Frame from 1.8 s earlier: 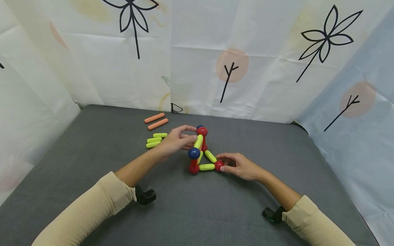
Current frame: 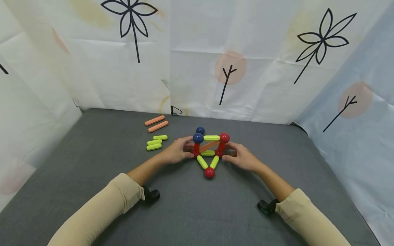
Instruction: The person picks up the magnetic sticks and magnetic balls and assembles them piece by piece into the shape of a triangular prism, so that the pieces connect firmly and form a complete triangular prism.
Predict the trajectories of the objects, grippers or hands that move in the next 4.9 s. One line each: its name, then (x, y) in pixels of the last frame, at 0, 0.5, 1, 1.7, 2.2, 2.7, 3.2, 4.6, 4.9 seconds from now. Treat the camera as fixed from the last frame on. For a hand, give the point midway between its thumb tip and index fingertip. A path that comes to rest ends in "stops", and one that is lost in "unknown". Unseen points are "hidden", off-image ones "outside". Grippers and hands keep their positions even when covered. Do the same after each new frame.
short lime-green magnetic stick: (154, 147) (154, 147) (154, 147) (160, 149) (186, 163) (209, 164) stops
blue magnetic ball: (200, 131) (200, 131) (200, 131) (200, 131) (200, 131) (200, 131) (200, 131) (200, 131) (196, 121)
left hand: (195, 147) (194, 147) (164, 142) (159, 147) (185, 163) (210, 166) (210, 168) (200, 130) (195, 118)

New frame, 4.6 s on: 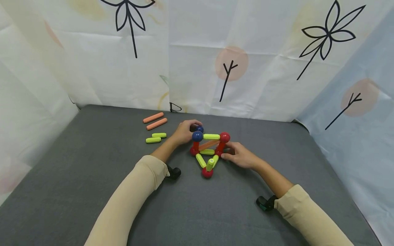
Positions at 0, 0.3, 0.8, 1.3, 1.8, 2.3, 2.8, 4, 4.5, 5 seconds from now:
blue magnetic ball: (199, 128) (195, 119) (208, 140) (213, 158) (212, 159) (215, 162) stops
long orange magnetic stick: (157, 124) (157, 124) (157, 124) (157, 124) (157, 124) (158, 123) (159, 123) (187, 148) (200, 155) (203, 155)
left hand: (200, 128) (194, 116) (207, 139) (213, 158) (212, 158) (180, 118) (156, 117) (187, 147) (199, 154) (202, 153)

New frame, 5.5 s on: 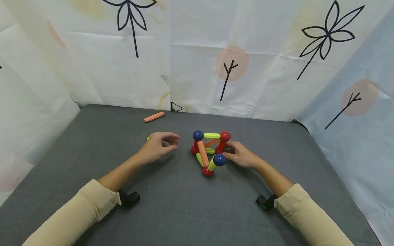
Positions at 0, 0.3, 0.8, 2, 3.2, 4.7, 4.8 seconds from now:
short lime-green magnetic stick: (212, 165) (212, 165) (212, 165) (212, 165) (204, 166) (196, 149) (195, 147)
blue magnetic ball: (219, 160) (219, 160) (219, 160) (219, 160) (206, 158) (197, 140) (196, 138)
long orange magnetic stick: (203, 154) (203, 154) (203, 154) (203, 154) (199, 155) (207, 142) (206, 141)
short lime-green magnetic stick: (148, 139) (154, 139) (169, 151) (208, 149) (202, 145) (207, 133) (207, 132)
left hand: (177, 144) (155, 138) (170, 148) (207, 149) (197, 155) (194, 149) (190, 144)
right hand: (218, 151) (219, 151) (218, 151) (219, 150) (219, 153) (219, 160) (219, 161)

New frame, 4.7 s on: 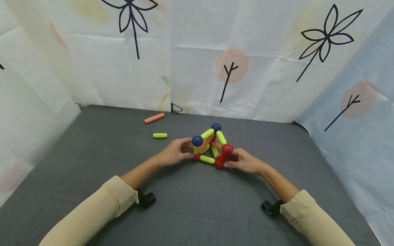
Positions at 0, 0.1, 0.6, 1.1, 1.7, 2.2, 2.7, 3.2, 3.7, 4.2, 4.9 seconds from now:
long orange magnetic stick: (155, 118) (155, 118) (156, 117) (155, 118) (168, 125) (179, 154) (203, 159) (208, 153) stops
left hand: (194, 150) (190, 145) (155, 115) (149, 116) (162, 128) (182, 158) (206, 162) (209, 155) (211, 156) (209, 156) (177, 142)

